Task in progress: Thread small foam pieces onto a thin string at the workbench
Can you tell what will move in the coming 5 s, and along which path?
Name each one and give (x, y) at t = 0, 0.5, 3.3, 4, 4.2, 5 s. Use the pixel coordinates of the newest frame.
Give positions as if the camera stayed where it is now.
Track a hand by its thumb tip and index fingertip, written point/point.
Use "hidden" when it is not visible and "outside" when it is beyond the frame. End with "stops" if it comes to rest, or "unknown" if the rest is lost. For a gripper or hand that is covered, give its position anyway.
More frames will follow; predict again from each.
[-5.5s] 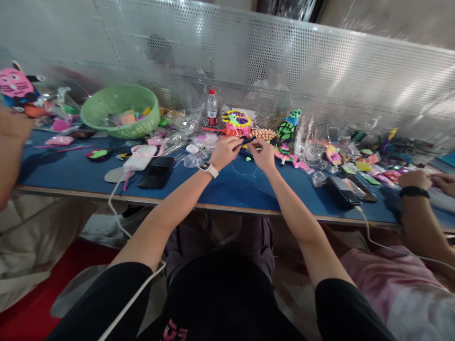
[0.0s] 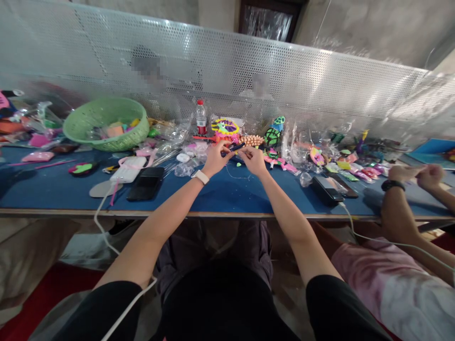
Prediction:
left hand: (235, 153)/(232, 145) (205, 163)/(205, 156) unknown
right hand: (236, 151)/(236, 155) (238, 149)/(238, 154) (234, 154)/(236, 159) (241, 150)/(240, 154) (249, 144)/(248, 150) (245, 147)/(245, 151)

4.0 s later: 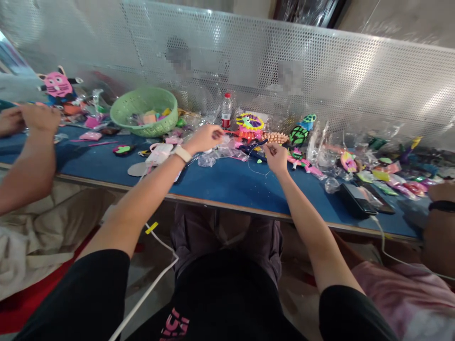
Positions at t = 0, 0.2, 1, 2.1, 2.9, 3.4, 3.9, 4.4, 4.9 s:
left hand: (222, 141)/(223, 137) (246, 143)/(247, 145) (177, 180)/(174, 176) (165, 157)/(174, 157) (168, 159)/(178, 158) (169, 163)/(178, 170) (167, 162)/(178, 168) (164, 161)/(175, 159) (165, 161)/(176, 161)
right hand: (263, 145)/(262, 149) (272, 139)/(271, 145) (268, 142)/(267, 146) (265, 146)/(265, 151) stops

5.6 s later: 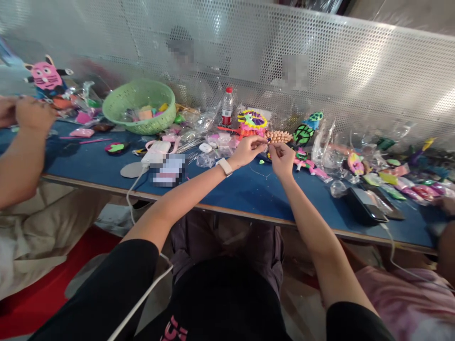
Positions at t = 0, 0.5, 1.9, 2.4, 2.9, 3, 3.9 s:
left hand: (266, 147)/(266, 143) (261, 148)/(256, 143) (259, 149)/(257, 152) (256, 151)/(258, 149) (257, 151)/(260, 154) (257, 151)/(260, 153) (259, 150)/(256, 149)
right hand: (268, 145)/(266, 149) (265, 145)/(263, 150) (259, 150)/(260, 154) (256, 149)/(258, 153) (255, 149)/(258, 155) (256, 149)/(258, 155) (260, 147)/(259, 151)

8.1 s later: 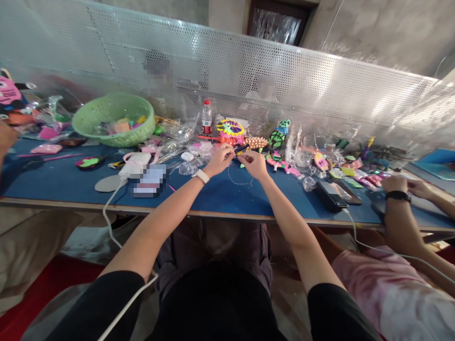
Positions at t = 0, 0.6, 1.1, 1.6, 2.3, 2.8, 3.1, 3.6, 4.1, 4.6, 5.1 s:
left hand: (236, 153)/(234, 159) (236, 154)/(236, 153) (237, 155)/(241, 154) (241, 155)/(238, 157) (241, 153)/(236, 160) (237, 156)/(238, 153) (239, 156)/(238, 156) (239, 149)/(232, 153) (238, 153)/(240, 151) (239, 156)/(242, 156) (241, 154)/(242, 159)

